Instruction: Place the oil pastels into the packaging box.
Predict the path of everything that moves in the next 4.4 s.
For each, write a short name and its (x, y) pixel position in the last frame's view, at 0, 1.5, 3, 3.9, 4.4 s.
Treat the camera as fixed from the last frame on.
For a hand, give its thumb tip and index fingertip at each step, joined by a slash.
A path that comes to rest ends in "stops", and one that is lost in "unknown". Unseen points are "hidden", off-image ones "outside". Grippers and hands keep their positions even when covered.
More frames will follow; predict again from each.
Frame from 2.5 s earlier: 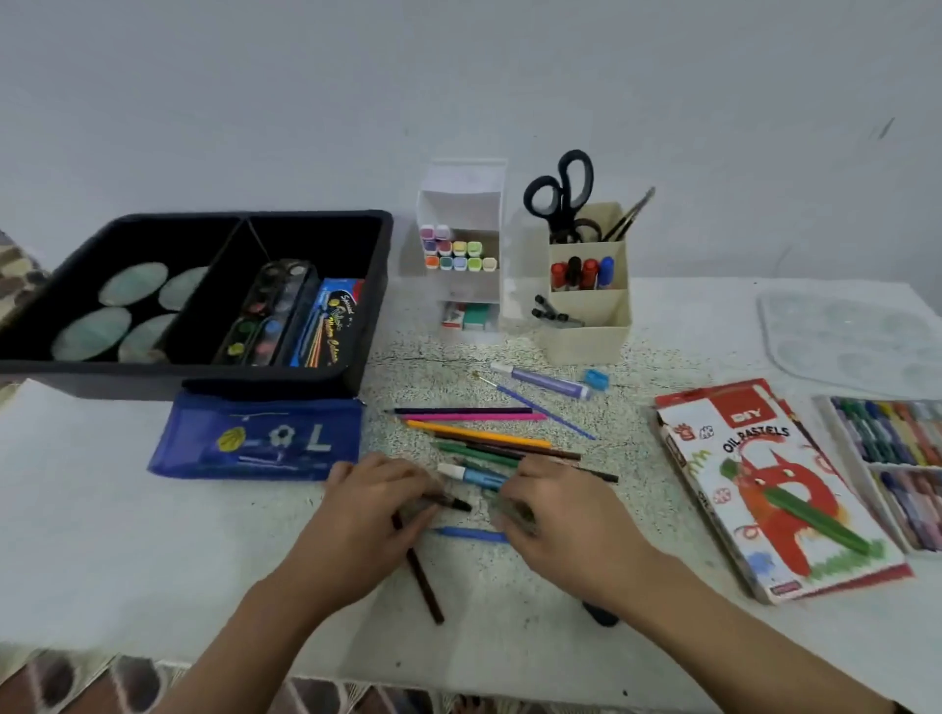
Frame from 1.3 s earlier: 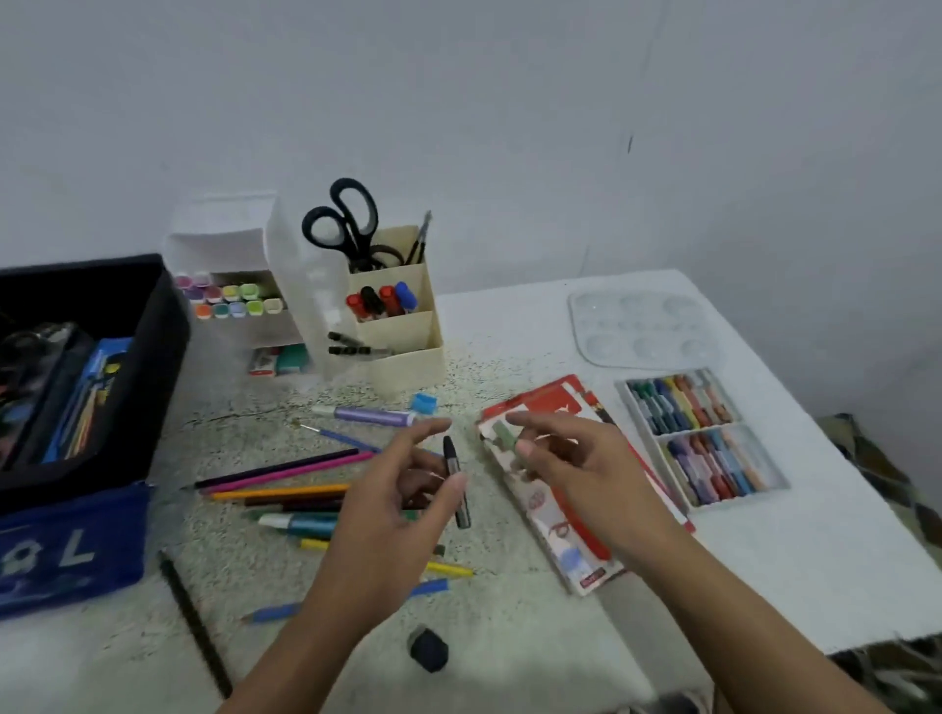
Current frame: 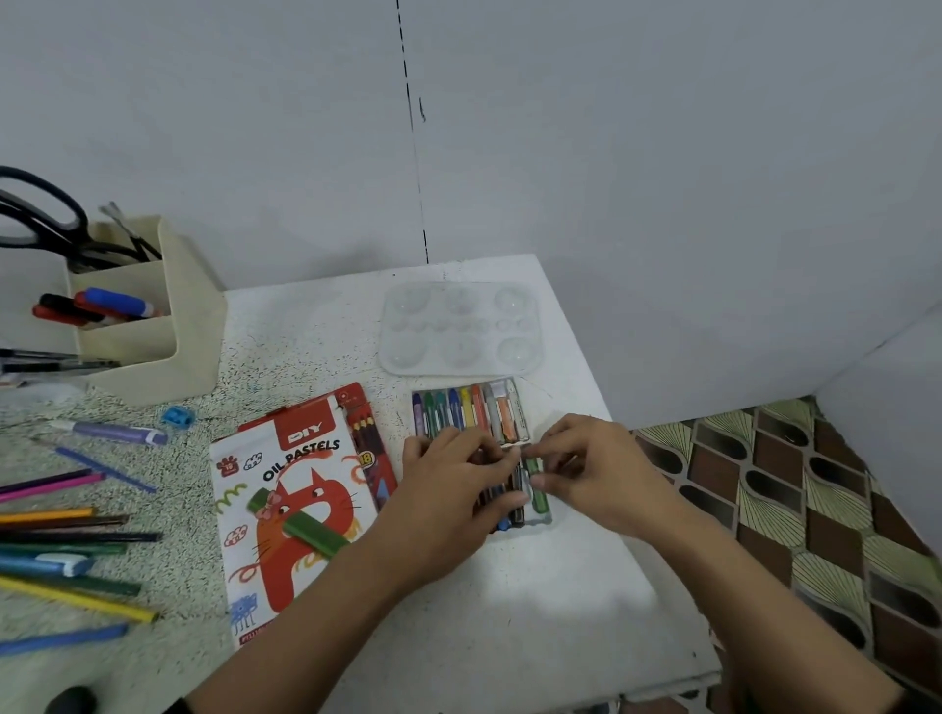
black oil pastel: (525, 486) (524, 511) (453, 441) (419, 462) (382, 450)
green oil pastel: (537, 484) hidden (466, 444) (430, 466) (391, 457)
white tray of oil pastels: (477, 449) (476, 457) (424, 400) (407, 414) (387, 395)
red and white oil pastels box: (291, 518) (306, 518) (251, 567) (240, 584) (229, 588)
left hand: (525, 487)/(524, 444) (324, 459)/(272, 407) (284, 475)/(324, 432) (304, 522)/(305, 489) (288, 504)/(299, 476)
right hand: (527, 477)/(516, 450) (460, 462)/(504, 385) (416, 389)/(462, 354) (394, 406)/(441, 379) (374, 395)/(408, 360)

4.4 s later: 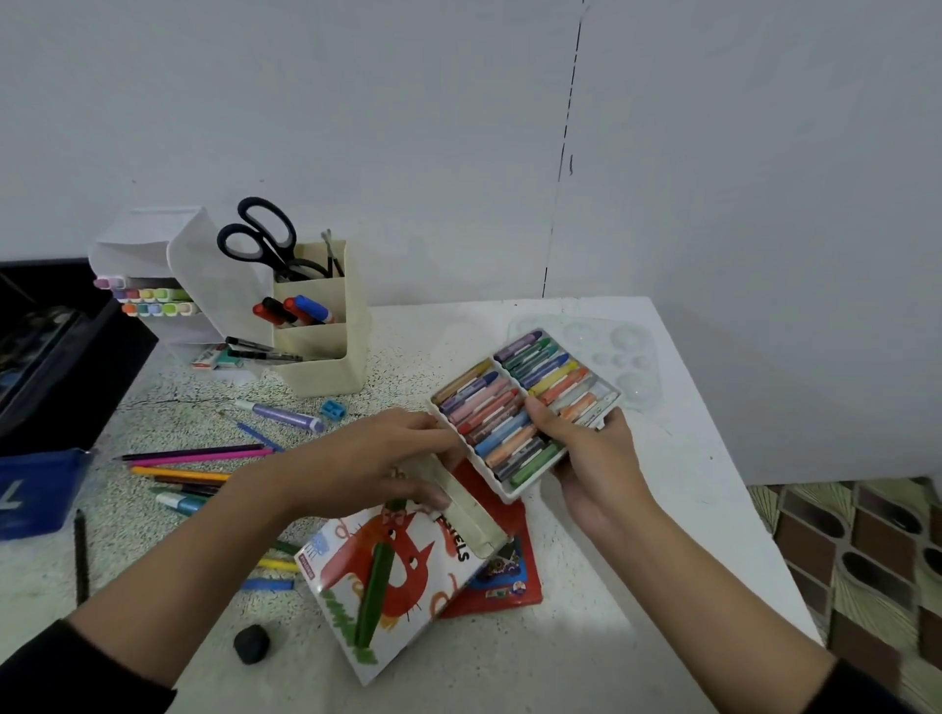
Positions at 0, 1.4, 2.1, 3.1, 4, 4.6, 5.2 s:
black oil pastel: (523, 459) (533, 456) (528, 452) (506, 481) (491, 492) (489, 503) hidden
green oil pastel: (531, 467) (545, 461) (536, 466) (515, 489) (495, 504) (493, 514) hidden
white tray of oil pastels: (525, 411) (522, 390) (512, 412) (503, 431) (495, 444) (499, 463) (506, 447)
red and white oil pastels box: (397, 559) (414, 545) (419, 537) (389, 536) (375, 513) (379, 502) (419, 475)
left hand: (449, 494)/(458, 471) (464, 477)/(454, 429) (466, 467)/(448, 426) (447, 443)/(442, 438) (447, 428)/(444, 399) (464, 550)/(456, 429) (500, 523)/(484, 407)
right hand: (526, 409)/(549, 381) (518, 398)/(562, 356) (491, 447)/(545, 390) (520, 441)/(521, 411) (536, 428)/(532, 401) (537, 455)/(535, 427) (509, 437)/(508, 390)

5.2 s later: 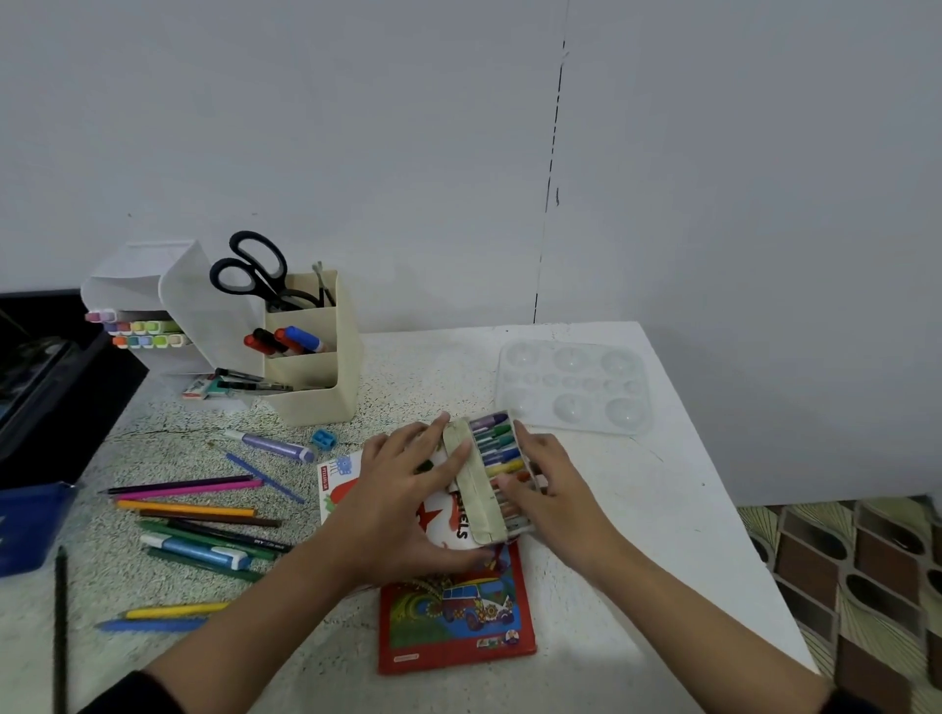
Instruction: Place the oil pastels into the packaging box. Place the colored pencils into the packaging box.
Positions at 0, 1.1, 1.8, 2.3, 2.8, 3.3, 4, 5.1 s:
red and white oil pastels box: (408, 508) (438, 503) (404, 433) (374, 436) (363, 434) (512, 486) (599, 543) (605, 533)
red colored pencil box: (456, 592) (456, 592) (456, 592) (456, 592) (456, 592) (456, 592) (469, 563) (224, 542)
left hand: (490, 557)/(474, 437) (499, 559)/(490, 452) (436, 479)/(406, 377) (362, 392)/(352, 376) (330, 387)/(301, 344) (458, 401)/(460, 400) (524, 448)/(509, 440) (176, 487)/(191, 473)
right hand: (499, 466)/(498, 419) (506, 461)/(504, 458) (448, 372)/(433, 373) (423, 350)/(396, 358) (403, 356)/(406, 335) (531, 372)/(523, 367) (567, 460)/(559, 443) (350, 494)/(328, 475)

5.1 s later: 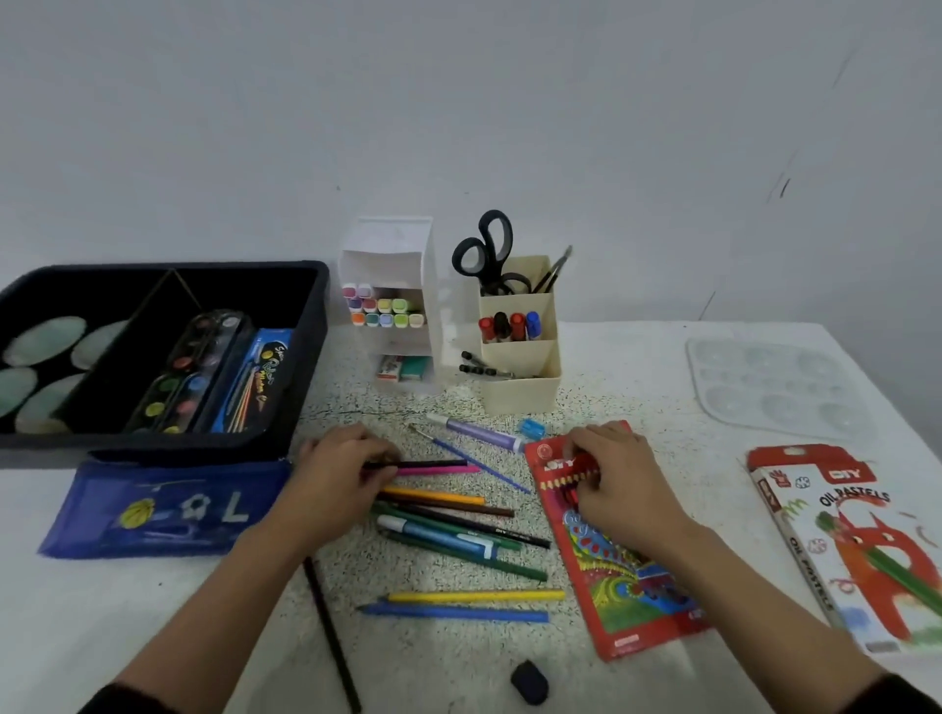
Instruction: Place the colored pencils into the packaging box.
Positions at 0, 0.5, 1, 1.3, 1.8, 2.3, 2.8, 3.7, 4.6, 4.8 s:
red colored pencil box: (618, 537) (607, 542) (647, 540) (661, 539) (668, 541) (664, 537) (663, 530) (656, 532) (667, 531) (670, 532)
dark purple colored pencil: (397, 464) (407, 450) (495, 457) (518, 485) (533, 496) (561, 508) (566, 506) hidden hidden hidden
orange colored pencil: (417, 493) (417, 493) (417, 493) (417, 493) (417, 493) (417, 493) (417, 493) (449, 474) (567, 479) (584, 473)
left hand: (395, 470)/(403, 457) (402, 453)/(406, 452) (492, 453)/(506, 451) (529, 494)/(541, 486) (504, 493)/(510, 483) (537, 496)/(533, 485) (535, 497)/(533, 491) (409, 461)/(413, 461) (562, 478)/(564, 466) (585, 476)/(589, 452)
right hand: (588, 488)/(567, 467) (540, 518)/(574, 444) (599, 588)/(574, 489) (618, 595)/(579, 473) (606, 584)/(590, 468) (595, 566)/(580, 460) (567, 524)/(572, 469) (553, 520)/(561, 452) (608, 592)/(587, 461) (612, 588)/(596, 441)

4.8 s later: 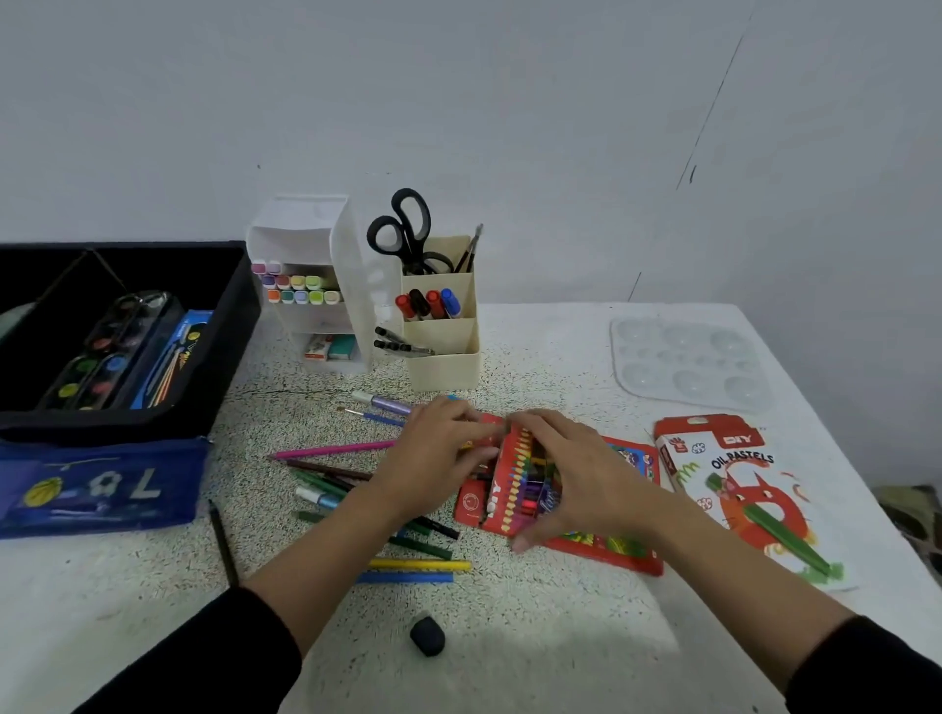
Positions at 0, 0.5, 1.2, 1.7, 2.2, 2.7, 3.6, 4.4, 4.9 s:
orange colored pencil: (493, 443) (501, 439) (507, 444) (542, 455) hidden hidden hidden hidden hidden
pink colored pencil: (339, 449) (339, 449) (339, 449) (339, 449) (353, 445) (383, 443) (464, 458) (479, 461) (530, 467)
left hand: (496, 446)/(503, 424) (481, 465)/(476, 429) (469, 441)/(471, 424) (485, 457)/(488, 425) (399, 448)/(401, 434) (392, 443)/(401, 439) (454, 458)/(459, 446) (444, 457)/(451, 445) (460, 460)/(467, 455)
right hand: (509, 547)/(506, 412) (515, 538)/(518, 415) (517, 523)/(529, 414) (519, 533)/(529, 409) (509, 494)/(518, 416) (489, 528)/(482, 433) (523, 540)/(517, 430) (521, 538)/(513, 428) (508, 537)/(500, 413)

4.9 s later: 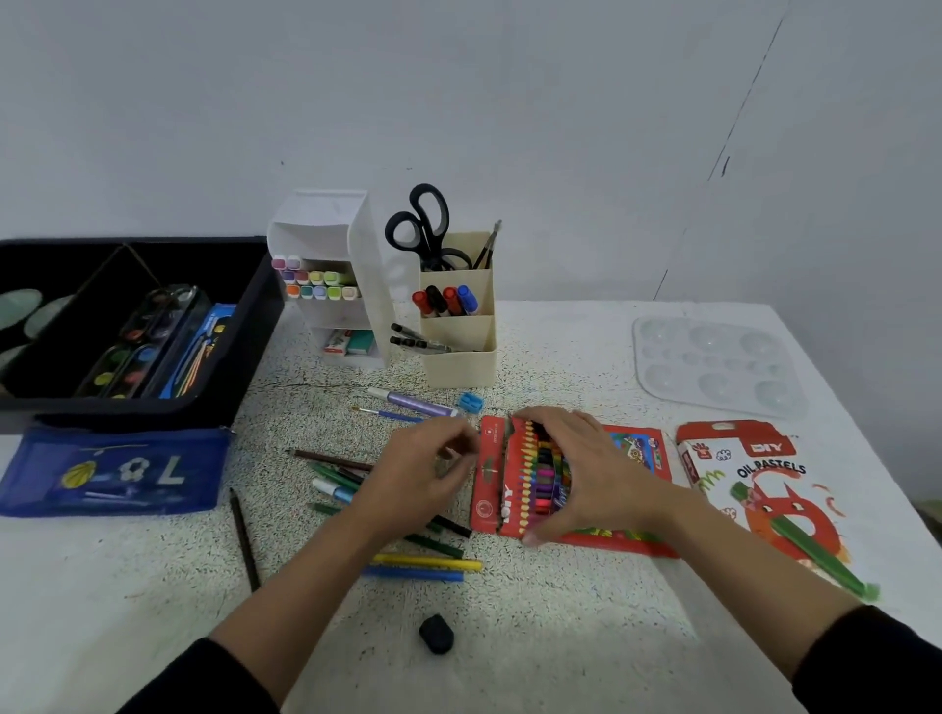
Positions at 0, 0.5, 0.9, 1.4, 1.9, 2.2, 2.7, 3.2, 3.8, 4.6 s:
red colored pencil box: (574, 483) (564, 482) (568, 484) (558, 474) (557, 468) (555, 429) (560, 423) (563, 414) (562, 412) (538, 409)
brown colored pencil: (346, 462) (378, 482) (378, 482) (457, 471) (482, 472) (496, 477) (516, 483) (519, 478) (540, 450) hidden
left hand: (473, 459)/(480, 454) (371, 473)/(378, 470) (372, 475)/(378, 474) (454, 470)/(457, 464) (491, 472)/(490, 462) (499, 486)/(496, 455) (512, 497)/(511, 490) (509, 504)/(503, 486) (536, 449)/(533, 446) (345, 493)/(350, 472)
right hand: (519, 538)/(515, 413) (508, 533)/(500, 414) (517, 533)/(506, 415) (517, 532)/(492, 414) (542, 524)/(533, 431) (563, 481)/(533, 419) (547, 464)/(540, 413) (548, 449)/(545, 403) (545, 452)/(545, 409) (429, 496)/(416, 492)

